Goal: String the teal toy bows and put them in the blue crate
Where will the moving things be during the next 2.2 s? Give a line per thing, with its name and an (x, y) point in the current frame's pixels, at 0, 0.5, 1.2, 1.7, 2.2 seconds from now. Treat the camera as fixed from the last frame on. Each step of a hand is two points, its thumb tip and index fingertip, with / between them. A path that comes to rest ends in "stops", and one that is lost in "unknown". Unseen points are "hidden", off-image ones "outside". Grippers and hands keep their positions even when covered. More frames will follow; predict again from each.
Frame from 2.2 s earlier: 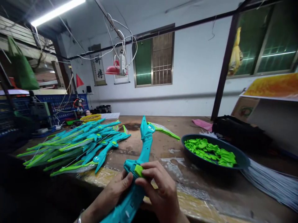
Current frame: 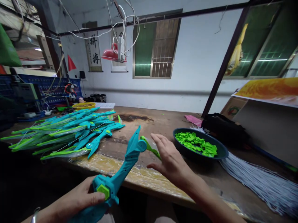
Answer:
teal toy bow with green limbs: (106, 189) (106, 214) outside outside hidden
left hand: (107, 195)/(111, 193) (126, 186)/(135, 170) (131, 176)/(126, 167) (141, 183)/(139, 172) unknown
right hand: (150, 161)/(149, 137) (146, 176)/(146, 175) (155, 182)/(153, 163) unknown

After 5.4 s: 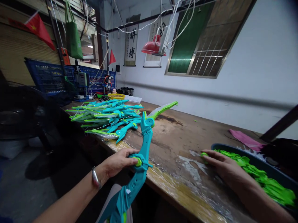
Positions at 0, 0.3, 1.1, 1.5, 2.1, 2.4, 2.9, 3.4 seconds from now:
teal toy bow with green limbs: (141, 164) (144, 166) (144, 159) (141, 149) (159, 162) (167, 168) (174, 172) (174, 174)
green plastic cap: (138, 162) (141, 164) (142, 156) hidden hidden hidden hidden hidden
green plastic cap: (204, 155) (166, 180) (154, 188) (164, 178) (176, 167) (179, 173) (179, 178) (179, 179)
left hand: (141, 161)/(143, 155) (140, 168)/(146, 161) (146, 171)/(151, 164) (147, 158)/(144, 144) (161, 161)/(158, 156) (169, 171)/(164, 163) (177, 178)/(170, 168) (176, 179)/(171, 167)
right hand: (197, 155)/(194, 154) (166, 176)/(164, 174) (158, 191)/(153, 173) unknown

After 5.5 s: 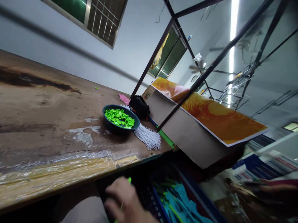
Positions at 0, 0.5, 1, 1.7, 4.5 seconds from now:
white bow string: hidden hidden (132, 150) (128, 151) (143, 206)
right hand: (116, 176)/(116, 176) (145, 137)/(148, 136) (131, 168)/(132, 176) (141, 154)/(140, 154) (184, 185)/(181, 181)

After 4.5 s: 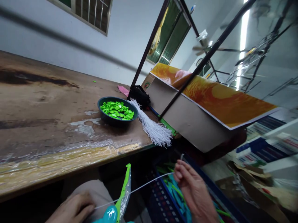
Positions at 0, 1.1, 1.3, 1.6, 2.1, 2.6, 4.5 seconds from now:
teal toy bow with green limbs: (114, 211) (128, 180) (128, 182) (129, 183) (129, 184) (129, 184) hidden
white bow string: (144, 185) (139, 162) hidden hidden hidden hidden hidden
left hand: (100, 201)/(101, 201) (138, 160)/(140, 165) (138, 161)/(141, 166) (140, 162)/(144, 165) stops
right hand: (182, 165)/(180, 162) (139, 161)/(136, 166) (139, 162)/(136, 165) stops

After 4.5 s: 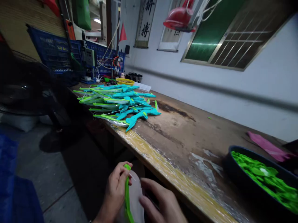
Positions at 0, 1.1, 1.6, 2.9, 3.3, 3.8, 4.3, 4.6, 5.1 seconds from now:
teal toy bow with green limbs: (131, 199) (110, 214) (111, 213) (110, 204) (110, 188) (122, 191) (123, 197) (125, 198) (125, 200)
white bow string: (133, 177) (109, 193) (110, 191) (105, 187) (115, 172) (125, 158) (131, 177) (135, 190) (129, 188)
left hand: (129, 167)/(130, 173) (99, 183)/(102, 191) (101, 179)/(104, 187) (103, 172)/(106, 180) (109, 167)/(109, 172) (120, 165)/(122, 169) (124, 171)/(124, 174) (126, 172)/(126, 178) (125, 174)/(124, 179)

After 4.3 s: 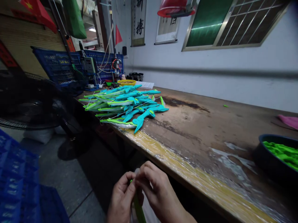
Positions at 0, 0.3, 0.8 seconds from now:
white bow string: (145, 185) (152, 200) (145, 198)
right hand: (139, 179)/(138, 185) (136, 179)/(143, 182) (143, 180)/(143, 191)

